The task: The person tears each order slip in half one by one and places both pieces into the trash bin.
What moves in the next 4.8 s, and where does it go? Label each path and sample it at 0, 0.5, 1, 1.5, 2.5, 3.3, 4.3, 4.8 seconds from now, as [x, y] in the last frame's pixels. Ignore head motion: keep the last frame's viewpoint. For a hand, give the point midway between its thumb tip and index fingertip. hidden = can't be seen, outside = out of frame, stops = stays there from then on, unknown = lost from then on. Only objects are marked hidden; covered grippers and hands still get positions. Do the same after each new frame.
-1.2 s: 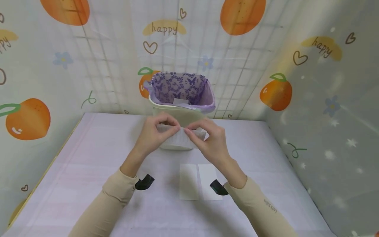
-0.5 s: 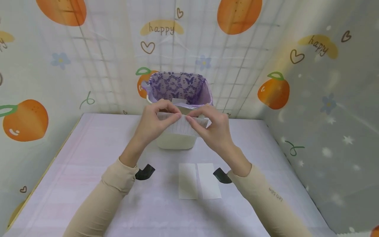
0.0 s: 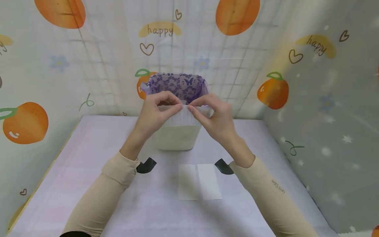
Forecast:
white paper order slip: [183, 116] [183, 107] [183, 99] [183, 94] [181, 96] [179, 98] [182, 95] [183, 92]
left hand: [192, 107] [192, 98] [192, 90] [191, 84] [192, 87] [192, 89] [191, 93] [192, 93]
right hand: [202, 107] [202, 99] [201, 92] [201, 86] [198, 90] [195, 89] [197, 82] [197, 73]

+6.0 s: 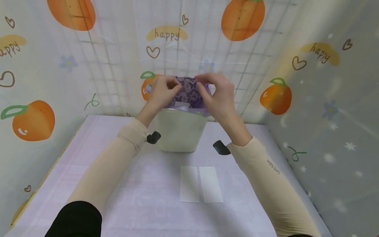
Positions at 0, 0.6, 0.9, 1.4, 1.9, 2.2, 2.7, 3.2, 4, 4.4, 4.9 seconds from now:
left hand: [194, 88] [194, 86] [193, 88] [190, 93] [190, 99] [192, 106] [195, 118] [196, 128] [197, 136] [196, 138] [195, 144]
right hand: [209, 82] [210, 92] [210, 97] [208, 110] [204, 122] [205, 126] [205, 131] [206, 135] [208, 145] [207, 149] [207, 155]

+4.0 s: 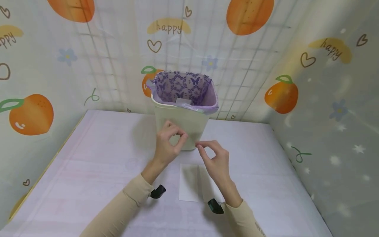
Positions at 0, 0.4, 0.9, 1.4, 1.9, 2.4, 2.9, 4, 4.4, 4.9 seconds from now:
white paper order slip: [189, 182] [189, 182] [189, 182] [189, 182] [189, 182] [189, 182] [189, 182] [190, 173] [191, 168] [190, 171]
left hand: [198, 135] [197, 137] [196, 143] [191, 147] [193, 156] [199, 164] [199, 168] [195, 163] stops
right hand: [209, 144] [209, 148] [208, 154] [208, 157] [207, 161] [211, 159] [212, 158] [212, 158] [208, 163] [207, 165]

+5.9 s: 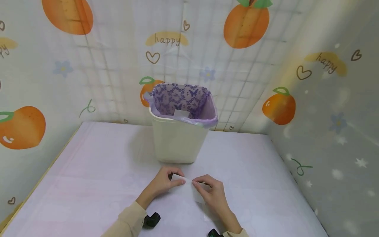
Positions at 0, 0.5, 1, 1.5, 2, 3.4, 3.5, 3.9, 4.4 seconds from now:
white paper order slip: [188, 188] [187, 189] [187, 190] [186, 188] [186, 186] [186, 158] [186, 156] [184, 148] [183, 136]
left hand: [197, 178] [198, 179] [199, 178] [198, 177] [198, 174] [196, 147] [195, 146] [194, 138] [191, 126]
right hand: [205, 180] [204, 180] [203, 180] [203, 179] [203, 176] [204, 150] [203, 149] [202, 141] [200, 128]

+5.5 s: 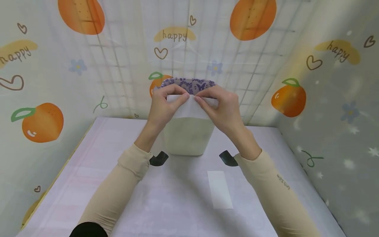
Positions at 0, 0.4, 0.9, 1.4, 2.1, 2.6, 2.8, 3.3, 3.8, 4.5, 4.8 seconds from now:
white paper order slip: [191, 107] [191, 104] [193, 101] [195, 99] [195, 94] [197, 93] [199, 91] [199, 91] [207, 105] hidden hidden
left hand: [200, 97] [200, 94] [202, 90] [205, 89] [205, 84] [207, 85] [206, 86] [202, 86] [199, 86] [196, 88] [195, 92]
right hand: [208, 98] [208, 95] [209, 91] [211, 90] [212, 86] [215, 86] [217, 84] [223, 74] [220, 80] [218, 85] [219, 87]

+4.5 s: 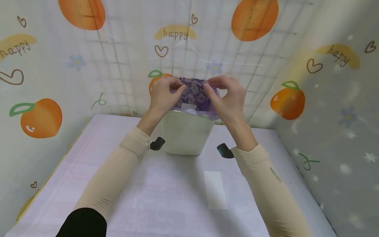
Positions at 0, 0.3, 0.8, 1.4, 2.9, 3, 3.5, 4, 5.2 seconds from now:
left hand: [196, 88] [195, 91] [195, 98] [194, 105] [197, 132] [198, 133] [201, 140] [202, 141] [212, 163]
right hand: [218, 85] [219, 88] [222, 96] [228, 106] [234, 135] [235, 137] [240, 150] [240, 160] [235, 172]

